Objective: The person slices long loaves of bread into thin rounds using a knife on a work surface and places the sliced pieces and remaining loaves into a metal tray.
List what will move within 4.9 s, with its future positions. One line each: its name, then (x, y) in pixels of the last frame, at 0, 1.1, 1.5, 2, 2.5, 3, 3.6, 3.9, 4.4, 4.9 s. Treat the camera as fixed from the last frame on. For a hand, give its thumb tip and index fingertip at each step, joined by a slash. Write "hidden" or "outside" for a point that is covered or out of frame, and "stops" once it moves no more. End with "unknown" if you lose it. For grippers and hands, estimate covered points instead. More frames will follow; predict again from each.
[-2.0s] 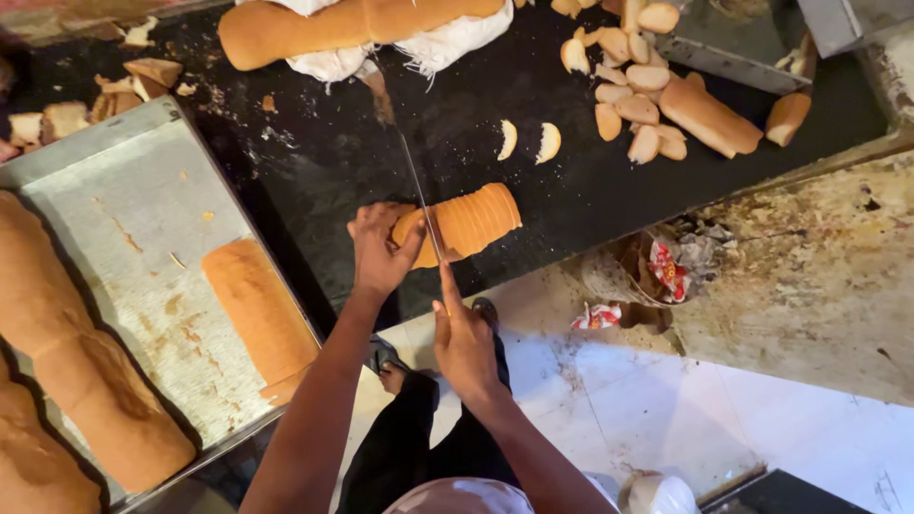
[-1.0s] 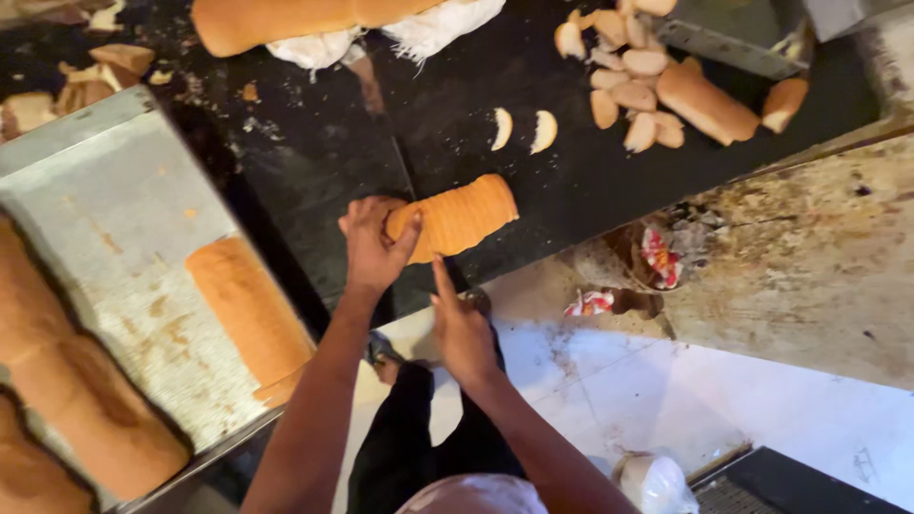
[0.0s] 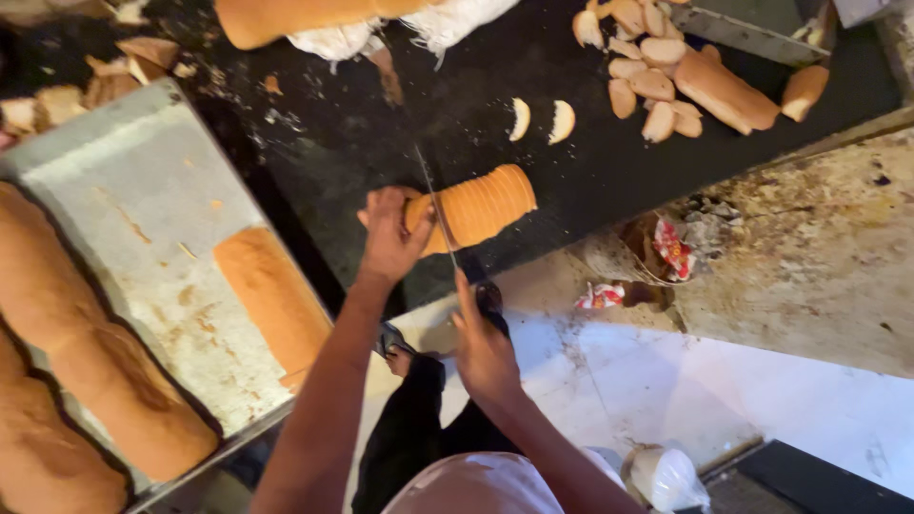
long knife with yellow-green handle: (444, 228) (440, 208) (461, 263) (436, 215) (423, 207) (437, 268) (414, 207) (411, 209) (425, 277) (404, 206)
left hand: (430, 213)/(418, 198) (435, 220)/(415, 197) (432, 224)/(417, 199) (428, 224)/(415, 197) (424, 224)/(409, 199) (424, 223)/(406, 198) (411, 217)/(398, 199) (410, 219)/(397, 201) (409, 217)/(398, 197) (402, 216)/(395, 198)
right hand: (461, 324)/(468, 275) (450, 299)/(462, 251) (478, 346)/(488, 311) (454, 306)/(460, 262) (441, 299)/(450, 251) (453, 336)/(454, 298) (430, 297)/(439, 248) (431, 302)/(439, 253) (447, 347)/(446, 319) (421, 296)/(425, 247)

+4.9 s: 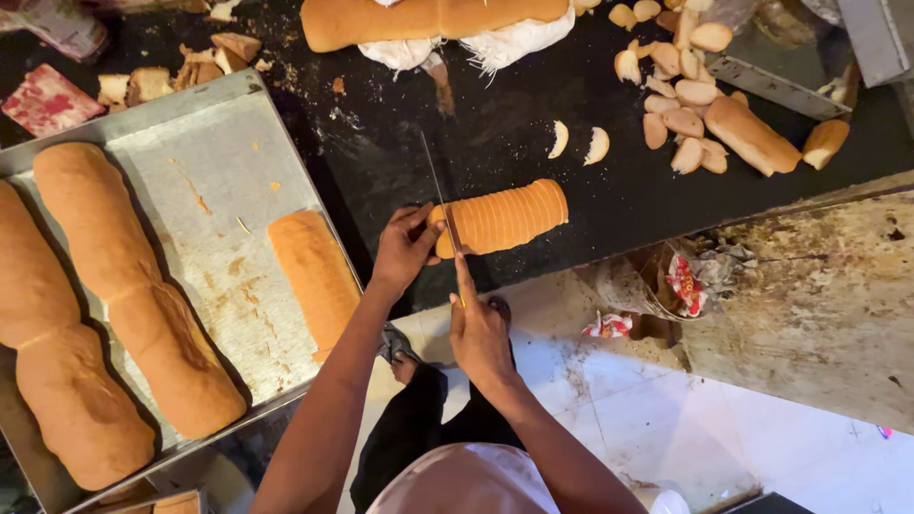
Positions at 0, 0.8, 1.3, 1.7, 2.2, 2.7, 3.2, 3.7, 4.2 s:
long knife with yellow-green handle: (447, 214) (456, 256) (444, 221) (442, 231) (443, 243) (444, 245) (418, 250) (417, 263) (412, 261)
small bread heel: hidden hidden hidden hidden (425, 218) (416, 229) (406, 241) (401, 243) (399, 242)
left hand: (441, 224)/(435, 207) (440, 228)/(434, 209) (437, 231)/(434, 208) (438, 234)/(434, 211) (439, 235)/(421, 205) (390, 236)/(403, 226) (408, 252)/(398, 216) (410, 248)/(394, 219) (410, 252)/(393, 222)
right hand: (454, 300)/(463, 254) (459, 329)/(469, 285) (448, 310)/(458, 263) (450, 321)/(459, 270) (447, 328)/(459, 281) (461, 328)/(470, 284) (449, 334)/(454, 286) (465, 344)/(464, 301) (461, 341)/(458, 295)

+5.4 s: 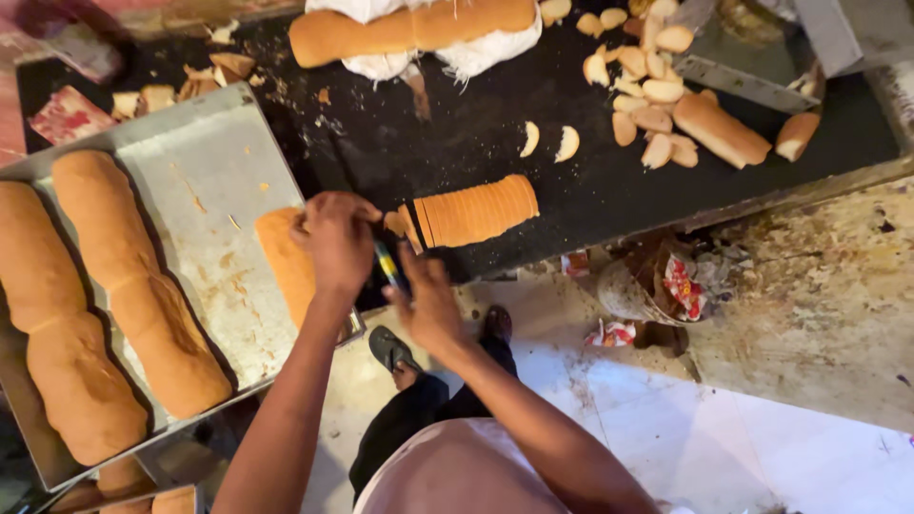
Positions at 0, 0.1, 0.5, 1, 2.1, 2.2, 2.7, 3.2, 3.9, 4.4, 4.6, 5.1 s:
long knife with yellow-green handle: (380, 251) (325, 187) (325, 187) (325, 187) (325, 187) (325, 187) (325, 187) (325, 188) (511, 217) (619, 232) (640, 258) (610, 173)
short orange bread loaf: (473, 213) (473, 213) (447, 205) (368, 161) (184, 125) (189, 130) (215, 153) stops
orange bread loaf: (351, 37) (351, 37) (351, 37) (351, 37) (351, 37) (351, 37) (351, 37) (351, 37) (351, 37) (341, 50) (330, 42) (328, 89)
white frayed cloth sack: (428, 31) (428, 31) (428, 31) (428, 31) (428, 31) (428, 31) (428, 31) (428, 31) (428, 31) (428, 31) outside outside
small bread heel: (393, 223) (393, 223) (393, 223) (393, 223) (393, 223) (393, 223) (393, 223) (442, 190) (511, 145) hidden hidden hidden
crescent-shaped bread scrap: (568, 143) (568, 143) (568, 143) (568, 143) (568, 143) (568, 143) (568, 143) (568, 143) (568, 143) (623, 139) (612, 121) (612, 121)
left hand: (358, 225)/(367, 216) (368, 233)/(381, 224) (395, 239)/(383, 199) (356, 208)/(306, 175) (187, 179)/(155, 168) (191, 179)/(151, 170) (177, 175)/(133, 160) (220, 173)/(181, 138) (326, 139)/(295, 92) (425, 72)/(414, 13) (425, 70)/(418, 10) (417, 110)/(420, 35)
right hand: (390, 291)/(408, 242) (433, 258)/(450, 216) (484, 231)/(496, 160) (411, 157)/(366, 104) (134, 80)/(99, 56) (142, 85)/(117, 68) (250, 123)/(245, 77) (330, 244)/(337, 192) (546, 261)/(547, 234) (654, 285)/(668, 257) (672, 307)/(685, 287) (633, 220)/(644, 197)

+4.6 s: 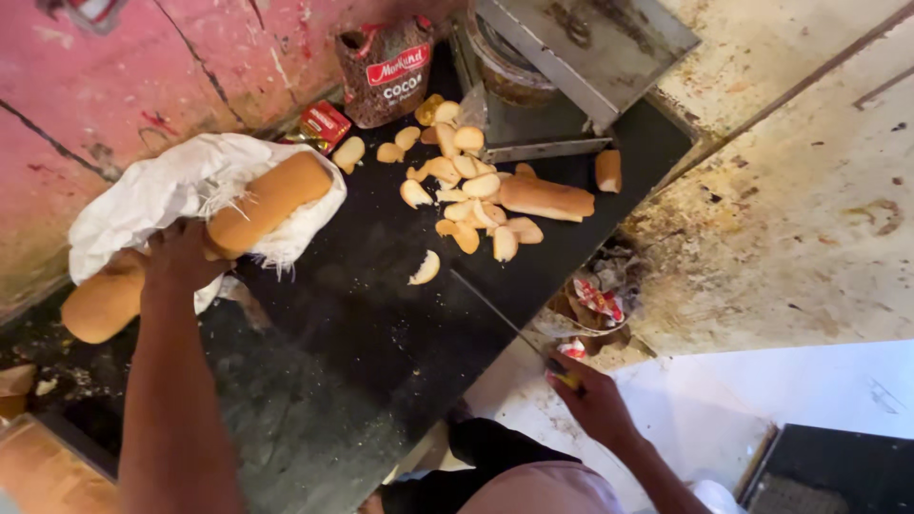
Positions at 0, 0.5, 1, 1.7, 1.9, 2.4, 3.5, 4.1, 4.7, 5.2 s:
long knife with yellow-green handle: (516, 328) (447, 274) (390, 303) (424, 344) (405, 348) (437, 379) (386, 339) (393, 340) (385, 339) (414, 364)
orange bread loaf: (131, 283) (142, 338) (172, 332) (348, 382) (348, 386) (348, 387) (345, 384) (347, 386) (353, 375) (350, 374)
orange bread loaf: (271, 201) (244, 223) (247, 254) stops
white frayed cloth sack: (200, 203) (152, 239) (170, 296) stops
left hand: (236, 267)/(201, 220) (236, 321)/(203, 256) (204, 360)/(164, 308) (380, 362)/(352, 332) (383, 350)/(360, 335) (384, 346)/(358, 336) (378, 351)/(353, 344) (377, 352)/(354, 346) stops
right hand: (551, 382)/(555, 352) (475, 329)/(476, 299) (422, 350)/(421, 318) (464, 409)/(452, 369) (444, 413)/(431, 376) (480, 441)/(462, 401) (431, 406)/(416, 372) (440, 407)/(425, 376) (426, 406)/(411, 373) (462, 436)/(441, 398)

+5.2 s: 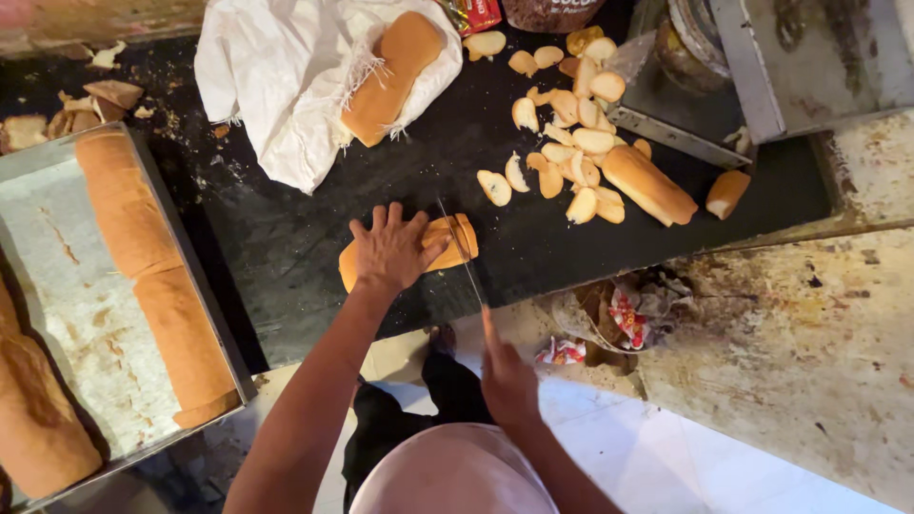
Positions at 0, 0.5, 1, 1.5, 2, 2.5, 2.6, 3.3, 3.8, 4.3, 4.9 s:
long knife with yellow-green handle: (470, 271) (467, 247) (452, 237) (453, 254) (446, 239) (443, 245) (442, 239) (439, 241) (454, 293) (432, 241) (447, 295)
left hand: (447, 242)/(422, 226) (446, 243)/(418, 221) (443, 243)/(415, 228) (441, 242)/(414, 221) (437, 250)/(410, 227) (438, 248)/(412, 226) (436, 248)/(410, 226) (432, 250)/(406, 231) (429, 247)/(404, 228) stops
right hand: (487, 352)/(488, 309) (479, 323)/(485, 288) (462, 309)/(467, 269) (468, 328)/(470, 292) (456, 316)/(463, 275) (455, 324)/(463, 285) (455, 325)/(463, 286) (453, 320)/(456, 280) (465, 371)/(473, 329) (440, 316)/(447, 275) (459, 363)/(463, 321)

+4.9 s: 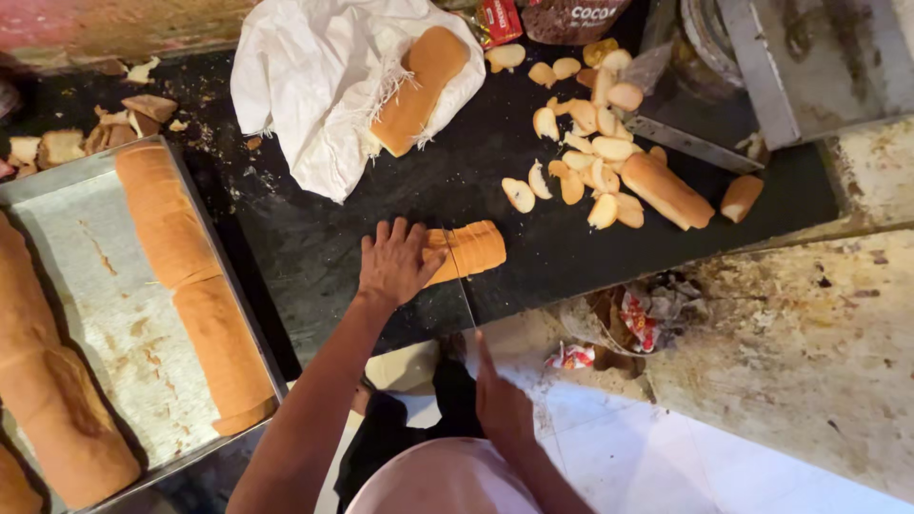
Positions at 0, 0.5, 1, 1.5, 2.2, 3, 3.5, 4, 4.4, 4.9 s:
long knife with yellow-green handle: (466, 297) (447, 249) (445, 247) (444, 246) (441, 258) (436, 254) (431, 249) (436, 252) (434, 260) (427, 253)
left hand: (445, 253)/(421, 229) (438, 258)/(418, 233) (441, 261)/(421, 241) (433, 254)/(417, 230) (432, 257)/(417, 241) (428, 260)/(412, 237) stops
right hand: (478, 364)/(481, 322) (455, 320)/(461, 281) (458, 327)/(462, 290) (455, 322)/(461, 284) (454, 335)/(458, 295) (446, 325)/(453, 285) (445, 327)/(451, 287) (449, 333)/(455, 293) (445, 332)/(451, 292) (440, 325)/(446, 284)

